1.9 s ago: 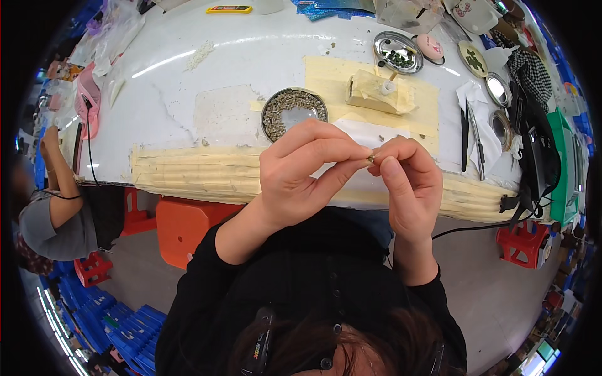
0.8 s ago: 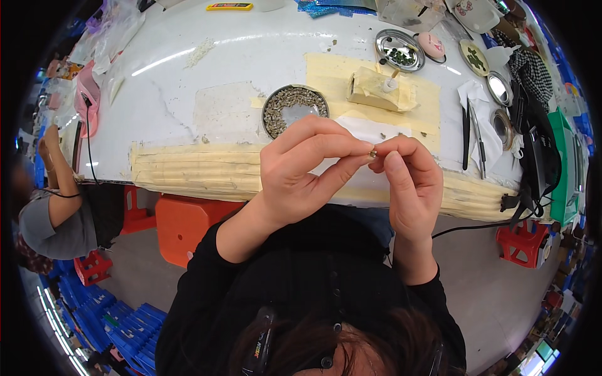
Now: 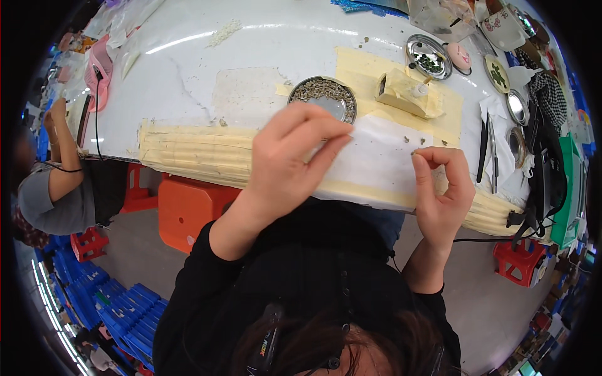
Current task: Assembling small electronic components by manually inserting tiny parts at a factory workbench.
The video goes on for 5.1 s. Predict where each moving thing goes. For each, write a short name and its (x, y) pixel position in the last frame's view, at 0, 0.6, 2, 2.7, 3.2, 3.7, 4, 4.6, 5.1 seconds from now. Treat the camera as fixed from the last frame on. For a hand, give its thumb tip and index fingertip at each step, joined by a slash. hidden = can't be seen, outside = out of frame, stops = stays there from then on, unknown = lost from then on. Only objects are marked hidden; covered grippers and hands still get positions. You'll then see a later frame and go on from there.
left hand: (340, 139)/(346, 127) (316, 118)/(311, 113) (356, 108)/(367, 94) (368, 133)/(374, 121) (368, 139)/(379, 132) (369, 142)/(379, 130) (370, 138)/(376, 127) stops
right hand: (416, 159)/(422, 158) (434, 153)/(437, 150) (383, 134)/(391, 120) (384, 136)/(394, 130) (386, 142)/(401, 136) (386, 140)/(397, 140) (390, 141)/(398, 135) (388, 158)/(385, 134) (406, 155)/(389, 133)

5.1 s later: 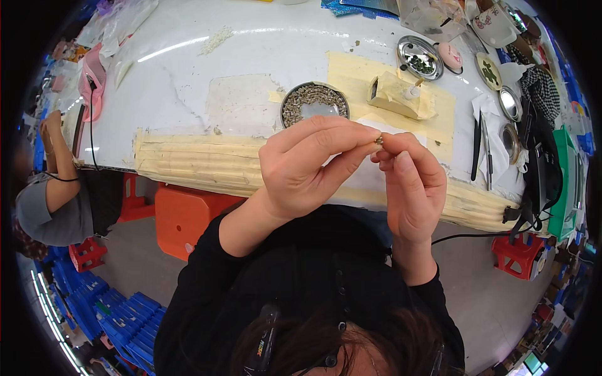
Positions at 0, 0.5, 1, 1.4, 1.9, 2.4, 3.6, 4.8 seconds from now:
small metal component: (379, 140) (384, 144) (383, 146) (374, 135) (378, 145) (379, 150) (377, 147) (375, 203)
left hand: (362, 142)/(367, 128) (368, 147)/(372, 134) (367, 146)/(374, 132) (361, 143)/(365, 129) (363, 144)/(370, 142) (364, 148)/(372, 148) (362, 144)/(371, 147) (360, 202)/(366, 198)
right hand: (399, 158)/(382, 137) (399, 158)/(382, 141) (398, 157)/(387, 139) (383, 158)/(383, 139) (378, 151)/(385, 134) (381, 149)/(384, 140) (375, 157)/(381, 137) (363, 208)/(378, 204)

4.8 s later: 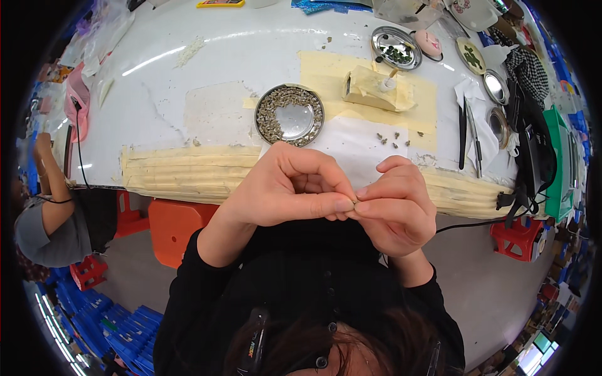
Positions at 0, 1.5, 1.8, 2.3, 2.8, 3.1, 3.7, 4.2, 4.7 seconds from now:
small metal component: (356, 202) (395, 152) stops
small metal component: hidden hidden (339, 129) (347, 137) (344, 132) (341, 125) (345, 127) (347, 128) (350, 135)
left hand: (340, 203)/(346, 198) (287, 117)/(284, 111) (326, 135)/(307, 121) (328, 134)/(327, 124) (324, 132)/(332, 127) (322, 132)/(327, 118) (330, 134)/(331, 120) (332, 134)/(335, 119) (334, 138)/(338, 122)
right hand: (345, 208)/(359, 203) (407, 154)/(411, 147) (358, 146)/(363, 132) (351, 142)/(358, 135) (356, 145)/(361, 127) (351, 157)/(351, 121) (358, 149)/(356, 120) (359, 153)/(355, 121) (366, 155)/(350, 132)

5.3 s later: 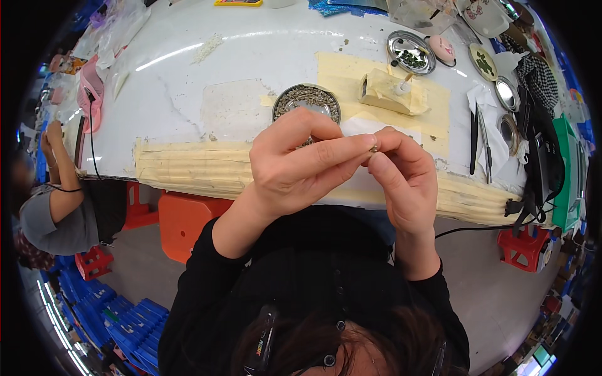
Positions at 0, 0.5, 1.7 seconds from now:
small metal component: (373, 149) (372, 144) (365, 138)
left hand: (349, 150)/(367, 135) (353, 146)/(365, 133) (347, 139)/(353, 127)
right hand: (375, 158)/(364, 147) (375, 150)/(370, 139) (408, 79)/(417, 77)

